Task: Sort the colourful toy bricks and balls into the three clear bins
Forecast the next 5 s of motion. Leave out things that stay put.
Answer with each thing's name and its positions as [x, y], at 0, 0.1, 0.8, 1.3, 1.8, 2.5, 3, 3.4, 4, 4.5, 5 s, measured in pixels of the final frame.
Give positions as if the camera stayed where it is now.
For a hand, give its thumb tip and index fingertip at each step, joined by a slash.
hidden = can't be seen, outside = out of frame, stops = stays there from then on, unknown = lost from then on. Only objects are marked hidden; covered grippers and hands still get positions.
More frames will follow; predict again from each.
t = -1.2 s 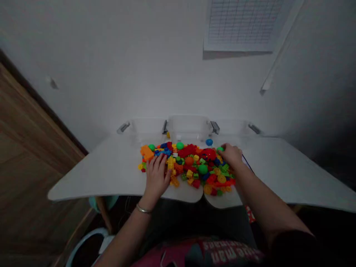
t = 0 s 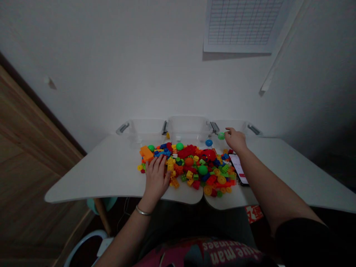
small green ball: [221, 136] [230, 144] stops
blue ball: [209, 142] [209, 142] [209, 142] [209, 143] [209, 144] [216, 143] [232, 127] [224, 134] [218, 140] stops
right hand: [226, 133]/[227, 129] [227, 132]/[226, 130] [220, 138]/[217, 135] [212, 146]/[207, 139] [210, 147]/[209, 141] [216, 146]/[213, 138] [230, 129]/[232, 123] [228, 132]/[226, 128] [227, 133]/[224, 132] [219, 138]/[218, 132] [205, 159]/[207, 147]

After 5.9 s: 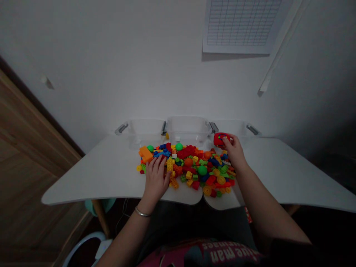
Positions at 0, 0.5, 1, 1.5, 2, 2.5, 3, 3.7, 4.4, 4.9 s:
large rounded red toy: [222, 139] [224, 126] [218, 135] [219, 142] stops
small orange ball: [208, 155] [208, 155] [208, 155] [208, 155] [208, 155] [208, 155] [208, 154] [209, 153] [230, 129] [220, 140]
right hand: [223, 137]/[223, 134] [227, 124]/[229, 119] [222, 130]/[223, 132] [224, 131]/[224, 135] [229, 132]/[225, 130] [209, 156]/[206, 154] [208, 155]/[208, 151] [208, 155]/[207, 150] [229, 133]/[231, 125] [225, 134]/[222, 135]

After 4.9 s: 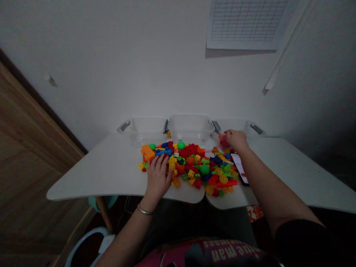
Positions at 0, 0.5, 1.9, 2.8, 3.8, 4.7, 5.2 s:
green ball: [205, 169] [205, 169] [206, 168] [234, 128] [226, 145] stops
right hand: [228, 133]/[225, 134] [228, 132]/[225, 134] [205, 170]/[203, 161] [233, 128]/[234, 123] [229, 133]/[226, 133] [199, 158]/[199, 155] [200, 159]/[200, 156]

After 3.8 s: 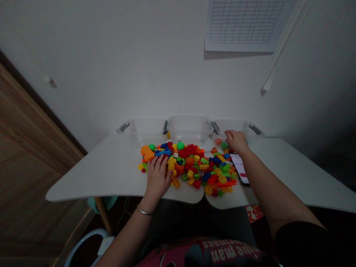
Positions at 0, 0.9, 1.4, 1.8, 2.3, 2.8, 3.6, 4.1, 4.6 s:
small yellow toy piece: [197, 158] [197, 158] [198, 157] [199, 156] [208, 143] [229, 127] hidden hidden hidden
right hand: [227, 133]/[225, 133] [199, 158]/[198, 156] [199, 159]/[199, 157] [200, 158]/[200, 156] [210, 146]/[208, 144] [231, 128]/[230, 127] [226, 135]/[224, 134] [213, 140]/[210, 138] [192, 158]/[193, 158]

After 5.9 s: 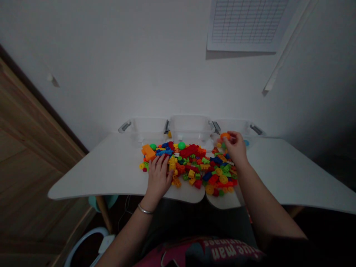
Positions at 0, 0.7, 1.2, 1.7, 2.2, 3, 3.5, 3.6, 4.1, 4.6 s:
green ball: [181, 145] [181, 145] [181, 145] [181, 145] [181, 146] [194, 136] [229, 129] [228, 130] [221, 141] [221, 141]
right hand: [223, 138]/[227, 133] [232, 134]/[228, 135] [229, 135]/[228, 134] [210, 137]/[208, 131] [182, 150]/[178, 143] [194, 140]/[191, 132] [228, 131]/[229, 125] [228, 132]/[228, 126] [226, 132]/[227, 126] [194, 155]/[189, 145]

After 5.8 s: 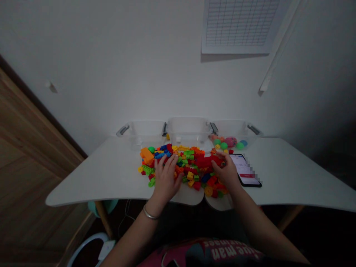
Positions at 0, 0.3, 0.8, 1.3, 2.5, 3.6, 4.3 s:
long red toy piece: [209, 162] [206, 161] [193, 153] [150, 127] [152, 142] stops
left hand: [181, 172]/[178, 157] [197, 169]/[201, 154] [184, 154]/[191, 150] [145, 130]/[145, 125] [151, 134]/[149, 127] [162, 162]/[166, 154] [158, 157]/[159, 150]
right hand: [213, 160]/[215, 154] [212, 161]/[214, 158] [214, 169]/[214, 162] [217, 171]/[216, 162] [216, 171]/[214, 164] stops

